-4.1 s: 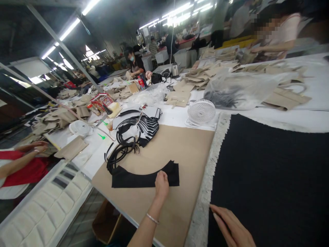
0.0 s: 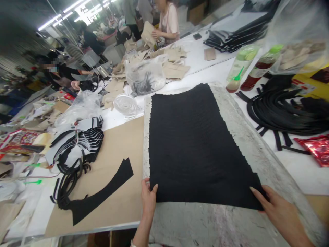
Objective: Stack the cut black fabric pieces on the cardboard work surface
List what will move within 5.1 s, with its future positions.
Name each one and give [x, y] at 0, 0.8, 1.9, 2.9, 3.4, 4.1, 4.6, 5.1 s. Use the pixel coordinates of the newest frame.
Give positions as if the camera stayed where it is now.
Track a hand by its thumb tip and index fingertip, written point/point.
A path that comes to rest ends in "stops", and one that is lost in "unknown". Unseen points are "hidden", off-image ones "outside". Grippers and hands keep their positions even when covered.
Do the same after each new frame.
curved black fabric piece: [103, 194] [103, 194] [103, 194] [103, 194] [105, 193] [122, 202] [140, 202] [157, 198]
left hand: [157, 183]/[150, 180] [159, 184]/[150, 179] [155, 184]/[149, 178] [165, 188]/[164, 178] [126, 176]/[124, 173] [125, 198]/[131, 201] [92, 202]/[89, 205] [113, 200]/[115, 196]

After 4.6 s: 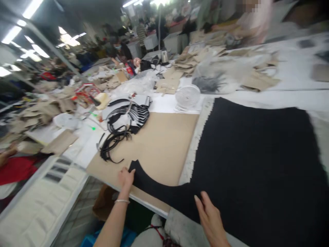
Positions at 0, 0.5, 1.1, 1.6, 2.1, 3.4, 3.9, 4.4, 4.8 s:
curved black fabric piece: [167, 194] [209, 211] outside outside outside outside outside stops
left hand: [132, 170]/[128, 170] [159, 183]/[157, 179] unknown
right hand: [196, 199]/[195, 195] outside outside outside outside unknown

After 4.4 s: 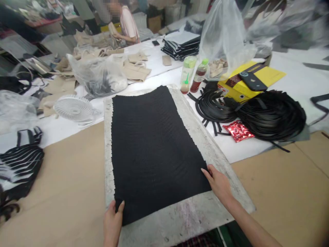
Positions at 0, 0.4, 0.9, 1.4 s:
left hand: [125, 200]/[123, 201] [123, 200]/[121, 201] [122, 201]/[116, 196] [137, 199]/[134, 190]

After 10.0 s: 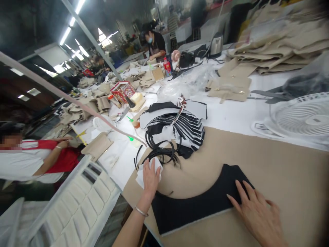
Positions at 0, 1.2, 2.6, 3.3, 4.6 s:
stack of curved black fabric pieces: [200, 207] [200, 207] [211, 221] [212, 219] [207, 216]
curved white paper sheet: [149, 173] [155, 172] stops
left hand: [158, 167]/[154, 159] [211, 227]/[218, 210] [225, 230]/[238, 222] [239, 216]/[234, 207] [230, 209]/[232, 207]
right hand: [234, 193]/[236, 180] [272, 228]/[263, 206] [271, 224]/[277, 218] [244, 244]/[237, 223] [245, 225]/[241, 217]

